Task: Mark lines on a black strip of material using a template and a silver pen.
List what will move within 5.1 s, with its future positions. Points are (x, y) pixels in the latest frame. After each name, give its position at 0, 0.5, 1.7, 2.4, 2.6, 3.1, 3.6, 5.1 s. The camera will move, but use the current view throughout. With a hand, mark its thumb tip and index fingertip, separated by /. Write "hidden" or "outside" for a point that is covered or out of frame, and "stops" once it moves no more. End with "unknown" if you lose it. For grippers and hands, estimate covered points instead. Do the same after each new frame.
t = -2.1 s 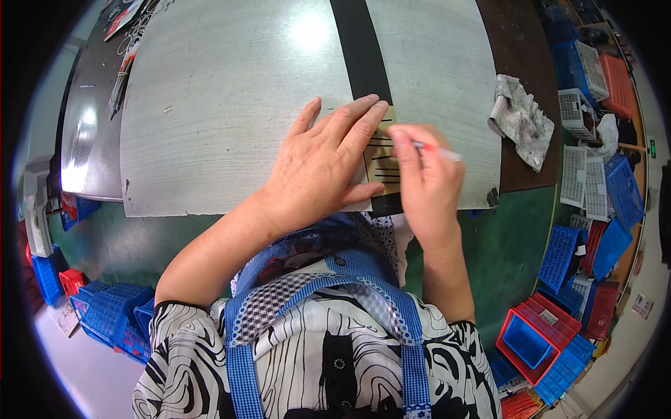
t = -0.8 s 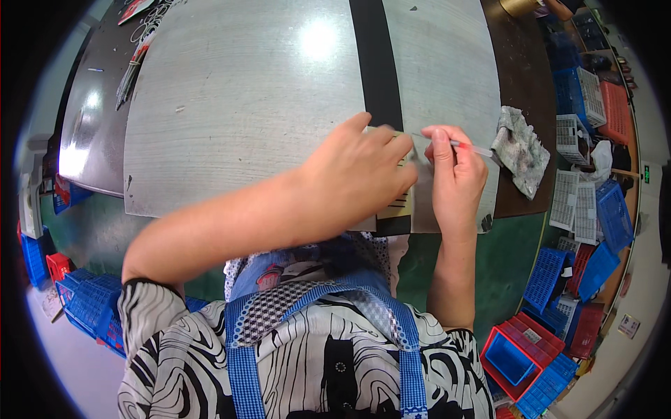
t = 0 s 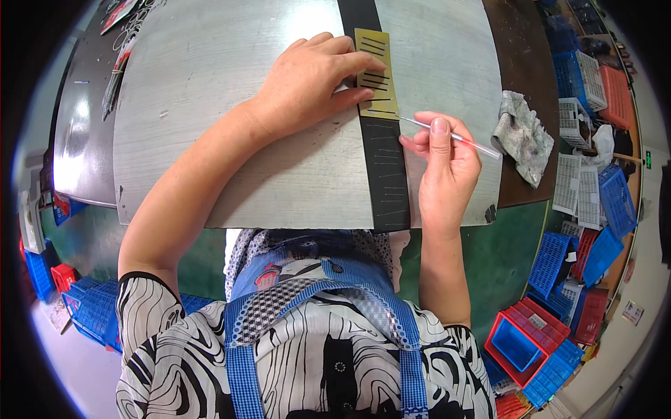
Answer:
yellow slotted template: (376, 74) (377, 79) (375, 80) (375, 80) (375, 80) (375, 80) (380, 97) (366, 18)
thin silver pen: (451, 135) (423, 132) (419, 79) (414, 53) (410, 47) (423, 39) (433, 38) (415, 24)
left hand: (363, 91)/(380, 68) (363, 94)/(377, 72) (369, 107)/(377, 53) (369, 109)/(373, 27) (369, 108)/(372, 25) (370, 109)/(378, 49) (373, 74)/(388, 69) (357, 41)/(365, 17)
right hand: (439, 117)/(416, 118) (401, 114)/(395, 118) (402, 67)/(393, 78) (390, 42)/(387, 54) (388, 38)/(386, 49) (400, 32)/(396, 43) (413, 29)/(406, 39) (390, 17)/(386, 29)

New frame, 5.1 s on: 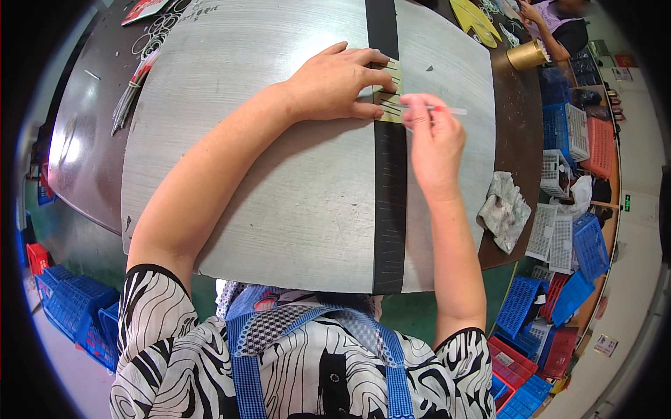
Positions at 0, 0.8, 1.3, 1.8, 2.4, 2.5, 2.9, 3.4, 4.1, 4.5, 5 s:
yellow slotted template: (388, 91) (388, 91) (388, 91) (388, 91) (388, 91) (388, 91) (388, 91) (335, 74) (385, 230) (385, 235) (383, 236)
thin silver pen: (433, 108) (431, 91) (420, 78) (427, 70) (416, 60) (421, 58) (424, 55) (407, 157) (432, 298) (422, 295) (410, 282)
left hand: (376, 111)/(386, 86) (376, 111)/(390, 66) (376, 113)/(389, 61) (376, 111)/(388, 50) (373, 114)/(382, 84) (375, 114)/(383, 83) (375, 113)/(384, 80) (303, 71)/(314, 58) (365, 241)/(393, 220) (365, 250)/(392, 232) (364, 257)/(388, 232)
right hand: (413, 99)/(405, 106) (414, 80)/(407, 88) (408, 70)/(401, 76) (414, 62)/(408, 69) (402, 52)/(397, 60) (408, 48)/(403, 55) (413, 45)/(407, 52) (394, 141)/(386, 135) (426, 288)/(412, 269) (413, 282)/(400, 277) (402, 270)/(398, 267)

